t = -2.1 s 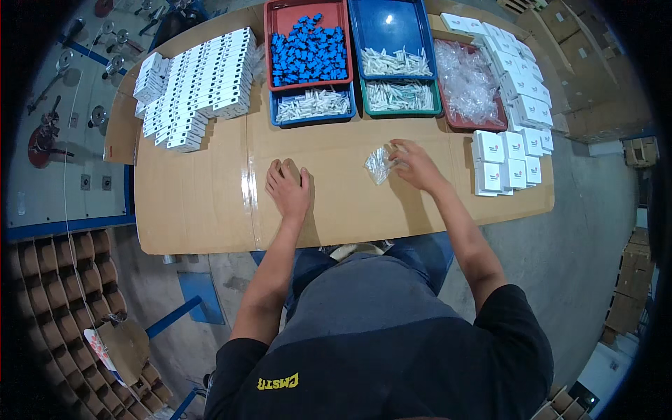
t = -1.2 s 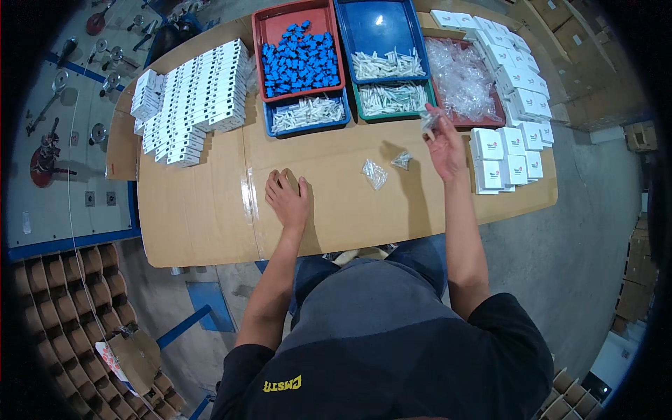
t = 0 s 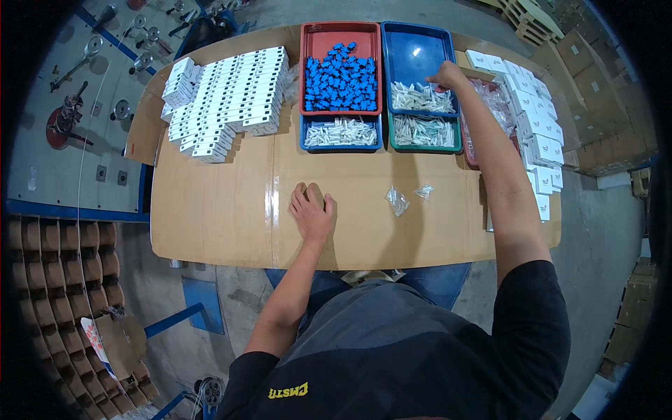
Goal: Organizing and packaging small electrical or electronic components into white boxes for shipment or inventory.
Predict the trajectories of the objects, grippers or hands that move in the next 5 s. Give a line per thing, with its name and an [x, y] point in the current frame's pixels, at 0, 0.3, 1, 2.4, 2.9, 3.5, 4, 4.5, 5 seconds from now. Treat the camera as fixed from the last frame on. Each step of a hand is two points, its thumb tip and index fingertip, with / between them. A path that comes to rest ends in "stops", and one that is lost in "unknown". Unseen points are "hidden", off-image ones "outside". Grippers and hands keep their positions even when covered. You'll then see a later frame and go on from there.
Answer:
small clear plastic parts bag: [437, 87] [456, 93] hidden hidden hidden hidden hidden hidden hidden
clear plastic bag of white parts: [397, 201] [397, 201] [394, 196] [375, 149] [346, 118] [344, 116] hidden hidden hidden
right hand: [424, 81]/[439, 83] [456, 84]/[458, 93] [403, 212]/[402, 203] [359, 136]/[365, 136] [327, 127]/[340, 120] [336, 116]/[350, 113] [469, 120]/[468, 122] [325, 163]/[323, 144] [362, 165]/[357, 156]

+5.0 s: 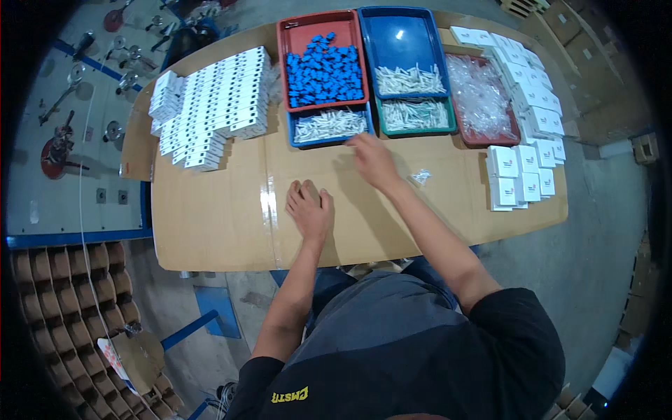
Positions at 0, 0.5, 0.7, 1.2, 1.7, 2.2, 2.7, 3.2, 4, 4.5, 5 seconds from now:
tiny clear plastic parts bag: [421, 176] [420, 174] [415, 176] [433, 159] [433, 101] [417, 64] [479, 62] hidden hidden hidden hidden
heap of empty clear plastic bags: [479, 96] [479, 96] [479, 96] [479, 96] [479, 96] [479, 96] [479, 96] [479, 96] [479, 89] [468, 77] [470, 80]
right hand: [358, 155]/[352, 147] [417, 187]/[412, 170] [418, 185]/[417, 170] [438, 158]/[433, 152] [428, 91]/[429, 94] [409, 55]/[412, 57] [475, 60]/[474, 67] [477, 139]/[472, 137] [489, 94]/[508, 119] [478, 81]/[488, 87] [484, 100]/[494, 99]

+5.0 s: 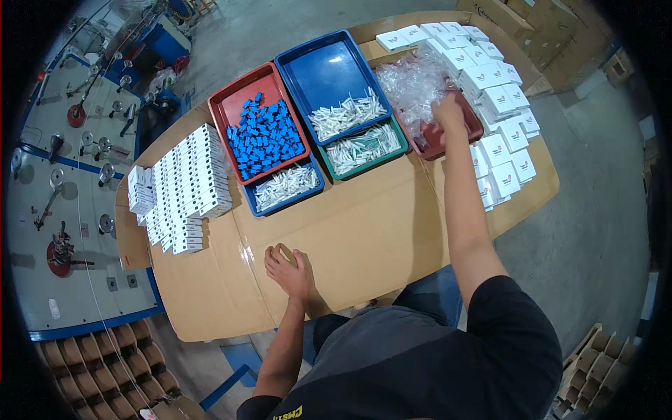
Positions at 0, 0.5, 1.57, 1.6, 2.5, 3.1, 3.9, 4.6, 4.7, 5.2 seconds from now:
left hand: [297, 250]/[281, 243] [298, 249]/[281, 243] [317, 255]/[302, 240] [317, 255]/[302, 240] [317, 254]/[302, 240] [317, 248]/[302, 237] [310, 250]/[293, 237] [371, 260]/[360, 245] [372, 260]/[360, 245] [374, 266]/[361, 251]
right hand: [435, 100]/[446, 94] [413, 109]/[420, 107] unknown

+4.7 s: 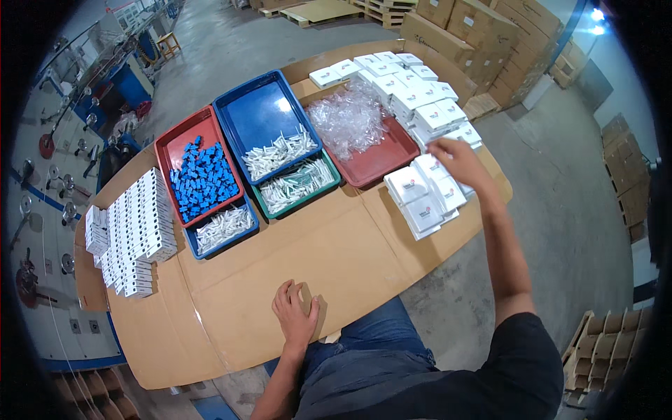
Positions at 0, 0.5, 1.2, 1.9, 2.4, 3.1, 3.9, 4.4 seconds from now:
small white cardboard box: hidden [400, 63] [382, 53] [431, 119] [428, 195] [316, 307] [304, 314] [306, 316]
left hand: [315, 300]/[300, 286] [318, 306]/[303, 291] [320, 307]/[304, 292] [325, 309]/[314, 318] [323, 312]/[304, 302] [303, 289]/[326, 278] [295, 301]/[310, 281] [296, 303]/[313, 287]
right hand: [432, 151]/[430, 148] [384, 71]/[394, 63] [375, 58]/[386, 48] [418, 149]/[453, 97] [416, 216]/[443, 171] [316, 334]/[304, 283] [318, 341]/[296, 289] [322, 338]/[298, 291]

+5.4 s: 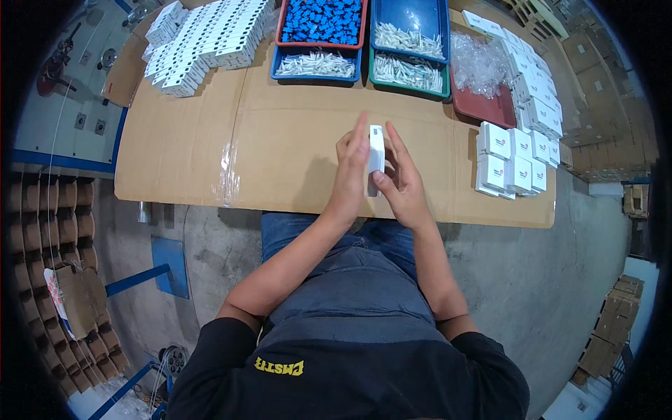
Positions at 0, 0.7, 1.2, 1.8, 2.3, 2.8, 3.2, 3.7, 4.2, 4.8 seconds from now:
small white cardboard box: [376, 157] [379, 160] [381, 159] [382, 162] [376, 161] [378, 167] [376, 169] [382, 156] [359, 162] [358, 164]
left hand: [362, 141]/[360, 117] [377, 148]/[395, 157] [379, 152]/[395, 157] [376, 153]/[393, 155] [376, 155]/[373, 138] [362, 144]/[389, 152] [361, 148]/[385, 153] [371, 150]/[384, 149] [331, 138]/[361, 144] [343, 144]/[367, 155]
right hand: [376, 173]/[386, 128] [376, 176]/[383, 138] [385, 177]/[386, 141] [394, 172]/[386, 142] [398, 162]/[385, 132] [366, 200]/[376, 144] [373, 195]/[379, 145] [399, 179]/[381, 139] [371, 187]/[371, 145] [361, 186]/[363, 154]

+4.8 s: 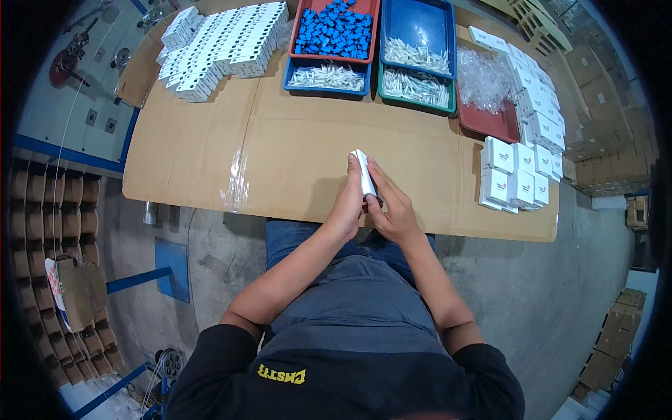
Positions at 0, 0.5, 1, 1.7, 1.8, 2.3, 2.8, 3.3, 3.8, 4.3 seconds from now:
small white cardboard box: [364, 175] [364, 177] [367, 179] [373, 176] [381, 170] [393, 176] [394, 182] [380, 182] [380, 188] [378, 190]
left hand: [351, 156]/[374, 167] [352, 161]/[378, 175] [353, 161]/[375, 168] [363, 160]/[363, 146] [381, 172]/[363, 142] [399, 209]/[381, 145] [396, 215]/[390, 148] [363, 165]/[388, 177] [365, 172]/[391, 177] [368, 181]/[390, 184]
right hand: [368, 197]/[370, 166] [373, 196]/[373, 169] [378, 194]/[375, 169] [390, 181]/[381, 163] [398, 177]/[387, 162] [401, 183]/[399, 169] [397, 193]/[396, 159] [378, 210]/[383, 160] [364, 207]/[382, 164] [372, 208]/[379, 170]

